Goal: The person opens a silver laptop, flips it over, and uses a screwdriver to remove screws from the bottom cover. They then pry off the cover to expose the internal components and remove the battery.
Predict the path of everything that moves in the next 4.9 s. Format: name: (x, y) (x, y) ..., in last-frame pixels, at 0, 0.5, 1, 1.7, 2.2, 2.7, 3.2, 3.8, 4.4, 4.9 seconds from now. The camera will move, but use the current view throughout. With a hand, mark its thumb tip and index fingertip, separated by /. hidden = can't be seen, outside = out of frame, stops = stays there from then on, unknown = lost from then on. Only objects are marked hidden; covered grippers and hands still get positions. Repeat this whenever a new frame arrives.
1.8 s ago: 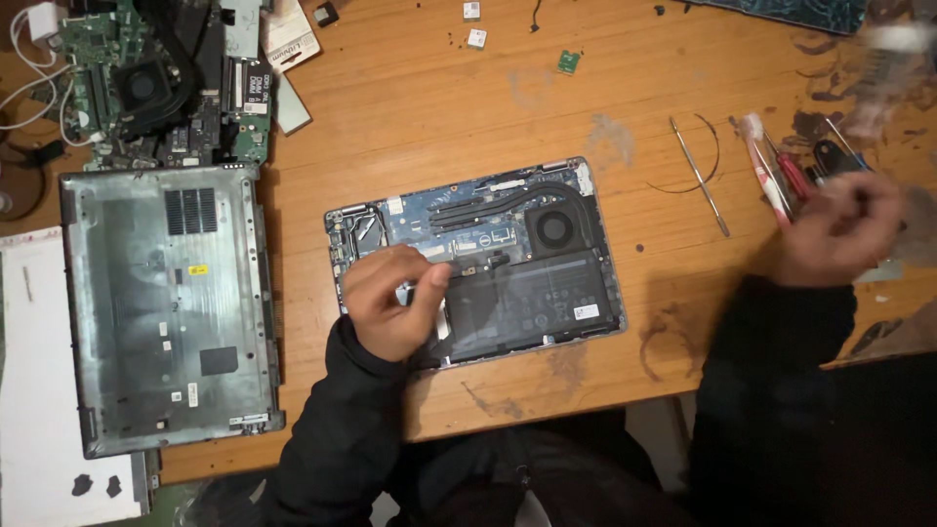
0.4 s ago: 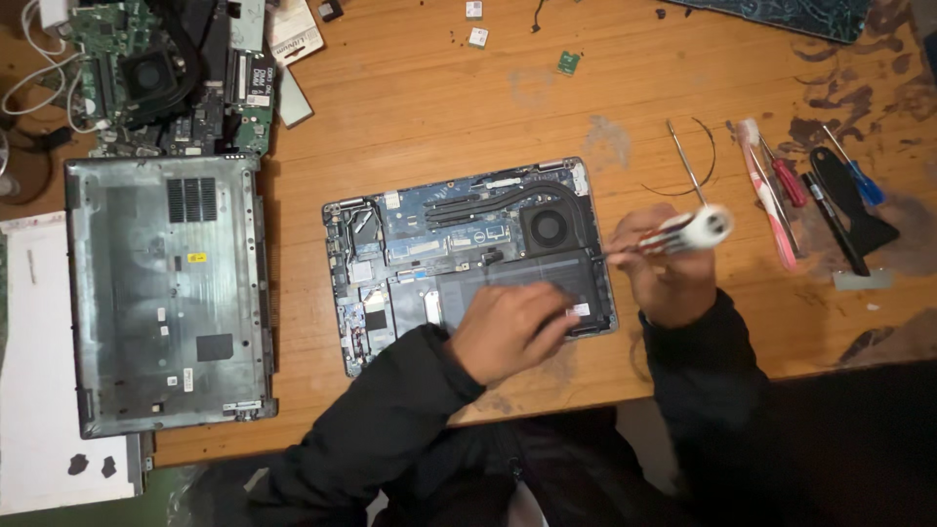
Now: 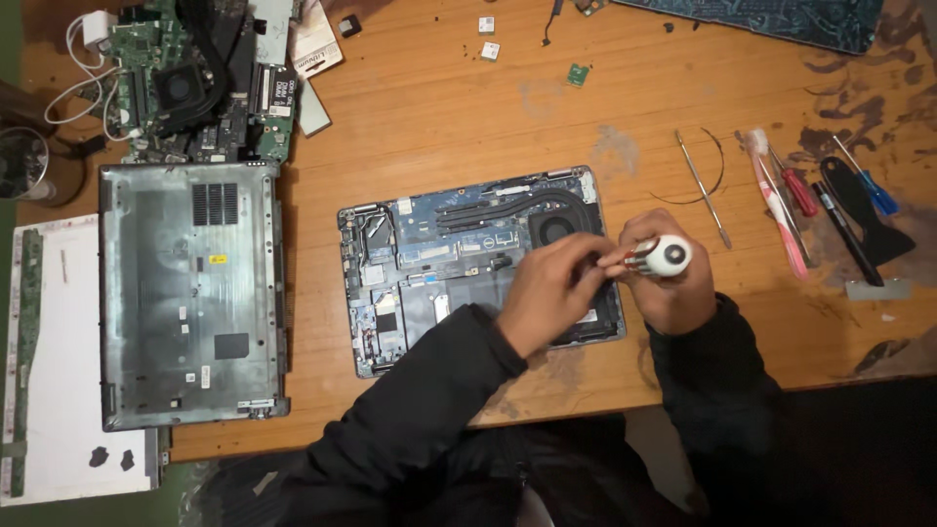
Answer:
screwdriver with stars-and-stripes handle: (644, 259) (670, 252) (662, 238) (646, 243) (675, 215) (673, 206) (762, 205) (684, 218) (674, 217) (557, 204)
left hand: (603, 270)/(609, 249) (604, 267)/(621, 254) (613, 261)/(618, 250) (617, 268)/(594, 258) (609, 259)/(610, 240) (611, 263)/(605, 240) (587, 252)/(590, 244) (220, 318)/(214, 310) (263, 330)/(259, 322) (475, 263)/(477, 251)
right hand: (611, 269)/(618, 260) (619, 262)/(658, 234) (651, 240)/(634, 233) (603, 256)/(619, 247) (635, 240)/(637, 204) (642, 236)/(639, 214) (699, 220)/(706, 205) (661, 228)/(665, 219) (622, 242)/(638, 237) (528, 235)/(536, 222)

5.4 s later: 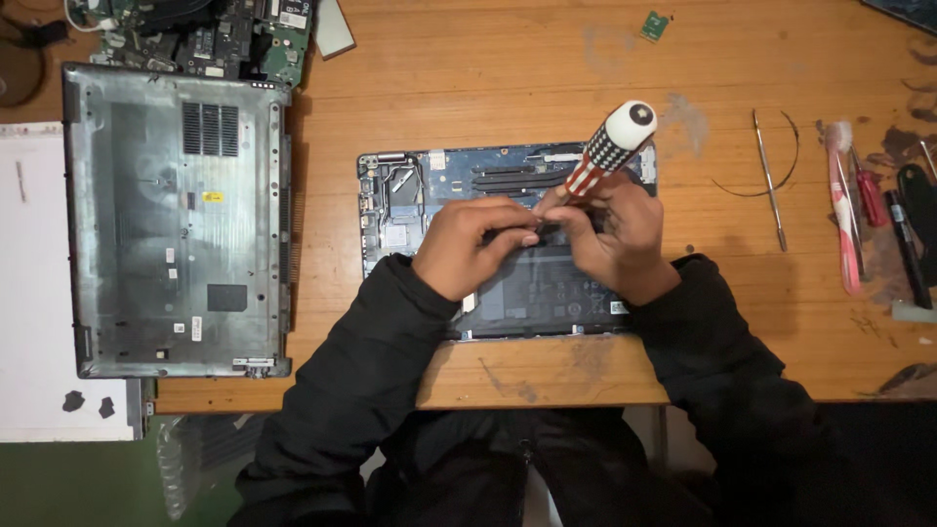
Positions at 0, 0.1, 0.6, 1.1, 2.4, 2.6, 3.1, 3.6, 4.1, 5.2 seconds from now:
screwdriver with stars-and-stripes handle: (587, 173) (581, 173) (568, 196) (570, 233) (579, 166) (621, 159) (710, 155) (697, 157) (830, 98) (754, 73)
black laptop battery: (553, 291) (553, 291) (553, 291) (553, 291) (553, 291) (553, 291) (553, 291) (553, 291) (553, 291) (515, 264)
left hand: (535, 239)/(536, 222) (535, 239)/(535, 224) (536, 238)/(542, 220) (525, 237)/(529, 230) (538, 233)/(528, 217) (530, 235)/(530, 214) (495, 225)/(491, 220) (215, 276)/(207, 269) (435, 266)/(427, 250) (410, 257)/(419, 254)
right hand: (556, 208)/(561, 194) (552, 208)/(560, 194) (547, 220)/(552, 203) (536, 252)/(555, 219) (547, 218)/(535, 202) (575, 206)/(556, 185) (633, 187)/(612, 177) (625, 189)/(611, 182) (766, 119)/(754, 117) (708, 127)/(700, 120)

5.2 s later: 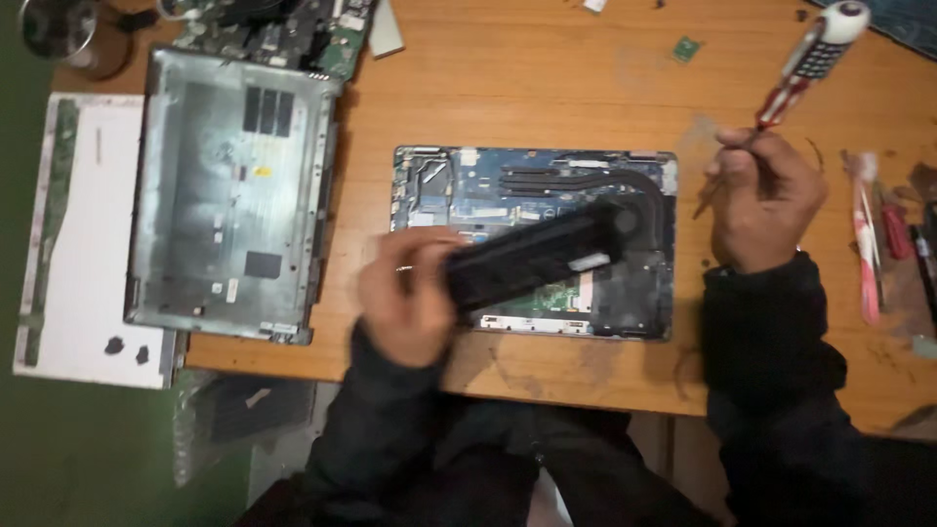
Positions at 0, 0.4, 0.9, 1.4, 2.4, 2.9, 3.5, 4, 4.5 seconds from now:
screwdriver with stars-and-stripes handle: (779, 102) (761, 106) (749, 110) (735, 113) (732, 111) (725, 112) (721, 111) (716, 114) (716, 119)
black laptop battery: (530, 259) (153, 219) (187, 215) (185, 225) (173, 268) (183, 259) (209, 251) stops
silver laptop bottom cover: (231, 195) (231, 195) (228, 201) (224, 203) (218, 258) (224, 240) (251, 220) stops
left hand: (434, 241)/(442, 240) (64, 243)/(51, 244) (165, 218)/(135, 221) (128, 208)/(136, 227) (117, 251)/(122, 262) (140, 240)/(138, 251) (152, 312)/(151, 294) (196, 352)/(176, 286) (191, 309)/(176, 292)
right hand: (731, 151)/(724, 145) (715, 156)/(703, 152) (707, 149)/(699, 148) (702, 159)/(693, 157) (702, 155)/(694, 159) (698, 159)/(688, 159) (696, 157)/(683, 157) (688, 158)/(682, 160) (687, 162)/(681, 161)

